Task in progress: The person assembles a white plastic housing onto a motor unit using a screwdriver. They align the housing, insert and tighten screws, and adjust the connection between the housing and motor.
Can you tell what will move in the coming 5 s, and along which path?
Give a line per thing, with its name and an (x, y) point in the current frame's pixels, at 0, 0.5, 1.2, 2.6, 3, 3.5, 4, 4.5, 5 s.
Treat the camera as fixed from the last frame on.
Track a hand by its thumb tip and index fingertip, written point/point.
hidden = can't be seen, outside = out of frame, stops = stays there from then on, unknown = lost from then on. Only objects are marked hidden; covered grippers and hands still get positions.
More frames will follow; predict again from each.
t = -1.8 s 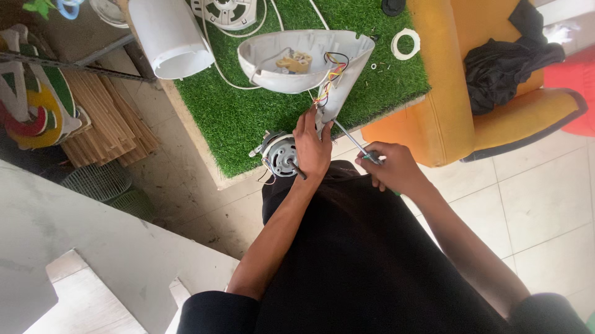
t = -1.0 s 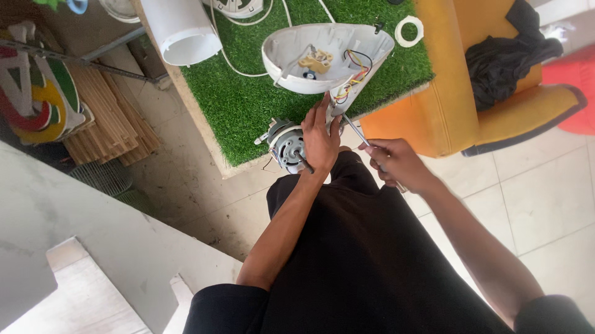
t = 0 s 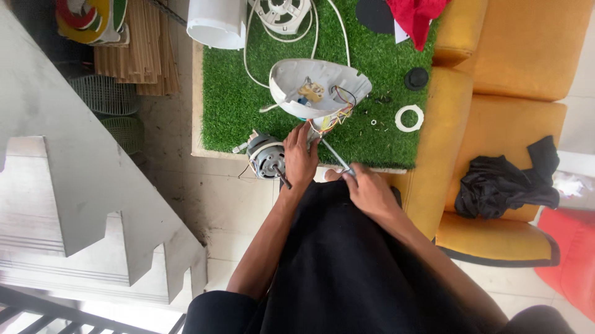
white plastic fan housing: (322, 92) (320, 81) (318, 79) (311, 77) (308, 75) (305, 73) (259, 80) (194, 76) (114, 43)
gray metal fan motor unit: (266, 157) (266, 156) (265, 156) (261, 155) (262, 157) (254, 152) (235, 152) (282, 134) (273, 118)
green-handled screwdriver: (345, 165) (347, 163) (342, 165) (344, 160) (342, 166) (391, 130) (380, 109) (388, 105) (398, 118)
left hand: (315, 139)/(307, 119) (316, 137)/(306, 113) (316, 135)/(304, 111) (308, 136)/(299, 111) (311, 140)/(299, 113) (310, 140)/(298, 110) (279, 152)/(276, 117) (195, 134)/(244, 114) (190, 91)/(183, 97)
right hand: (344, 174)/(344, 175) (349, 175)/(351, 167) (344, 172)/(345, 181) (346, 169)/(355, 163) (348, 161)/(336, 174) (382, 148)/(388, 146) (376, 125)/(387, 119) (369, 127)/(377, 126) (377, 134)/(386, 131)

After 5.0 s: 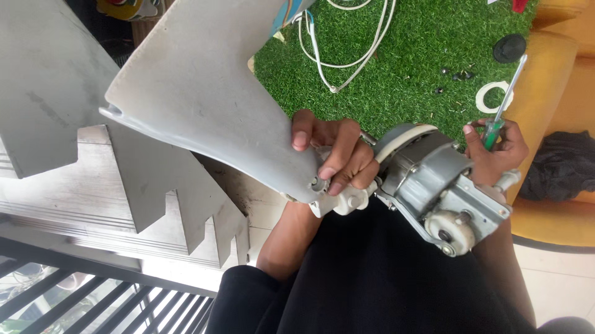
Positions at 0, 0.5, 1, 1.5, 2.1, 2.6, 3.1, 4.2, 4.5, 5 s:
white plastic fan housing: (205, 83) (253, 97) (323, 59) (344, 54) (335, 71) (343, 56) (381, 29) (302, 59) (306, 66) (309, 74)
gray metal fan motor unit: (430, 181) (422, 189) (377, 171) (372, 165) (370, 162) (373, 159) (387, 155) (359, 147) (362, 148) (368, 150)
green-handled screwdriver: (501, 109) (482, 96) (459, 105) (400, 114) (393, 117) (390, 114) (435, 97) (407, 156) (408, 154) (421, 165)
left hand: (296, 132)/(298, 151) (253, 164)/(346, 143) (336, 96)/(362, 90) (334, 95)/(368, 91) (315, 97)/(362, 100) (326, 88)/(367, 89) (372, 67)/(393, 72) (377, 83)/(352, 72) (384, 86)/(356, 75) (391, 93)/(364, 77)
right hand: (467, 128)/(481, 125) (457, 122)/(468, 117) (432, 134)/(441, 130) (374, 149)/(394, 135) (375, 146)/(387, 134) (379, 143)/(385, 134) (409, 125)/(418, 115) (409, 180)/(403, 158) (410, 178)/(404, 157) (437, 176)/(405, 171)

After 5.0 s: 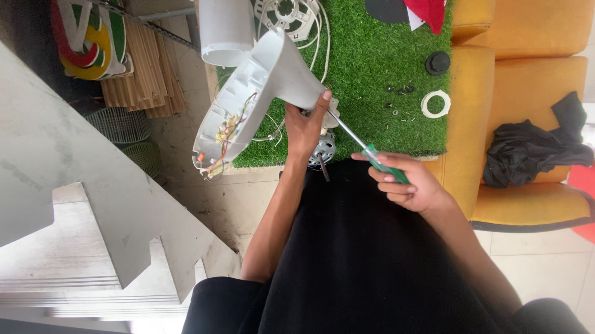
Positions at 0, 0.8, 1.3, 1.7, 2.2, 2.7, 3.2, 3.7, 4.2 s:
white plastic fan housing: (258, 91) (277, 125) (283, 132) (306, 160) (309, 175) (299, 178) (298, 180) (305, 181) (275, 163)
gray metal fan motor unit: (323, 148) (331, 152) (337, 152) (314, 140) (283, 124) (286, 127) (296, 123) (287, 127) (326, 143)
green-handled screwdriver: (367, 150) (388, 153) (395, 154) (405, 151) (400, 159) (400, 172) (393, 171) (393, 158) (370, 162)
left hand: (328, 94)/(307, 87) (334, 115)/(324, 108) (344, 119)/(332, 111) (341, 134)/(326, 116) (332, 134)/(315, 110) (330, 134)/(315, 115) (332, 136)/(316, 118) (334, 132)/(317, 115) (327, 136)/(314, 116)
right hand: (381, 157)/(355, 158) (395, 165)/(381, 149) (421, 157)/(399, 143) (414, 160)/(411, 149) (401, 173)/(411, 155) (410, 188)/(413, 172) (400, 181)/(402, 166) (396, 171)/(405, 155) (387, 181)/(383, 165)

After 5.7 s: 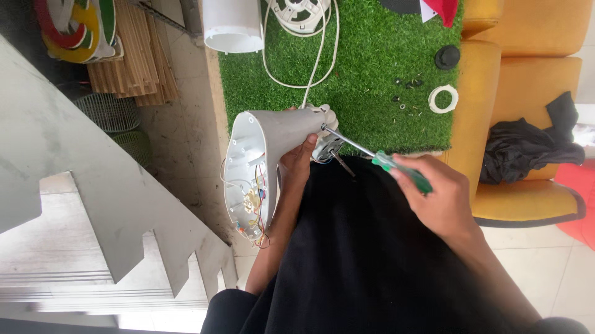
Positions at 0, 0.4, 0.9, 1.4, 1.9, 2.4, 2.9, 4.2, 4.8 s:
white plastic fan housing: (263, 153) (263, 151) (261, 150) (259, 149) (263, 146) (265, 147) (268, 147) (286, 157) (345, 176)
gray metal fan motor unit: (327, 146) (328, 144) (329, 145) (328, 144) (330, 143) (331, 144) (333, 143) (341, 139) (299, 123)
green-handled screwdriver: (380, 160) (383, 154) (382, 151) (382, 148) (386, 145) (395, 144) (393, 144) (402, 143) (434, 143)
silver metal bolt: (324, 127) (326, 124) (324, 122) (325, 121) (328, 120) (334, 120) (332, 120) hidden hidden
left hand: (314, 133)/(290, 111) (314, 134)/(294, 113) (313, 132)/(291, 112) (311, 130)/(291, 111) (315, 128)/(294, 110) (318, 129)/(298, 112) (320, 129)/(299, 111) (335, 130)/(318, 111) (351, 142)/(345, 108)
right hand: (393, 172)/(399, 155) (396, 172)/(402, 153) (394, 173)/(403, 144) (397, 168)/(404, 150) (411, 159)/(407, 144) (413, 167)/(419, 148) (419, 152)/(412, 143) (438, 145)/(428, 143) (457, 153)/(456, 137)

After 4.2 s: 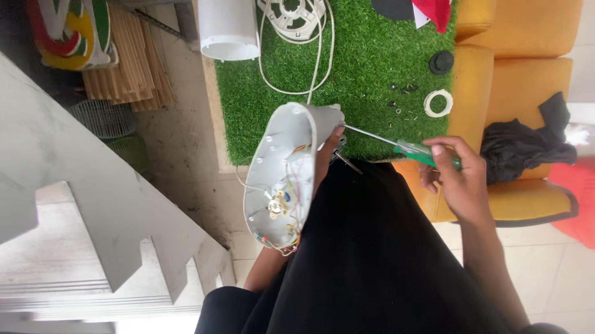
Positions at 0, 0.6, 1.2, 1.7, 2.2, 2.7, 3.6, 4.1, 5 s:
white plastic fan housing: (285, 165) (344, 182) (344, 182) (331, 183) (275, 160) (269, 160) (277, 166) (275, 173) (278, 174)
gray metal fan motor unit: (339, 146) (297, 130) (297, 132) (293, 132) (328, 148) (327, 151) (328, 153) stops
green-handled screwdriver: (400, 148) (435, 146) (431, 155) (422, 152) (383, 153) (380, 111) (366, 94) stops
left hand: (333, 136)/(315, 118) (349, 148)/(342, 115) (350, 148)/(343, 113) (349, 145)/(331, 116) (324, 137)/(305, 118) (324, 137)/(318, 128) (331, 146)/(317, 127) (330, 143)/(312, 121) (328, 137)/(315, 119)
right hand: (435, 149)/(426, 147) (455, 156)/(453, 140) (448, 160)/(446, 151) (441, 162)/(440, 148) (399, 168)/(394, 160) (376, 136)/(387, 115) (341, 137)/(340, 133) (339, 141)/(340, 134) (334, 141)/(334, 123)

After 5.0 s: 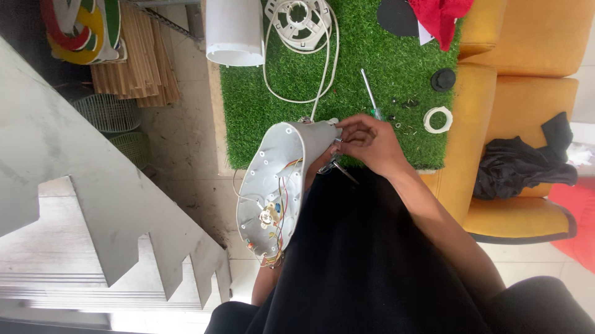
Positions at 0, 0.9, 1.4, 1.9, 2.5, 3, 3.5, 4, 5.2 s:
white plastic fan housing: (279, 177) (258, 164) (262, 177) (241, 174) (199, 150) (196, 143) (194, 148) (210, 144) (196, 128)
gray metal fan motor unit: (329, 163) (323, 152) (325, 155) (321, 108) (351, 137) (369, 152) (371, 155) (361, 184) (347, 209)
silver metal bolt: (337, 140) (361, 131) (374, 95) stops
left hand: (331, 143)/(319, 124) (312, 141)/(308, 131) (315, 151)/(299, 133) (268, 175)/(262, 139) (212, 172)/(248, 140) (203, 179)/(246, 146) (215, 174)/(252, 139) (233, 155)/(265, 127) (215, 164)/(220, 100)
right hand: (338, 148)/(339, 130) (367, 143)/(367, 135) (330, 154)/(320, 114) (311, 160)/(309, 134) (301, 185)/(319, 165) (301, 198)/(316, 186) (301, 190)/(326, 182) (305, 187)/(326, 174) (312, 194)/(324, 177)

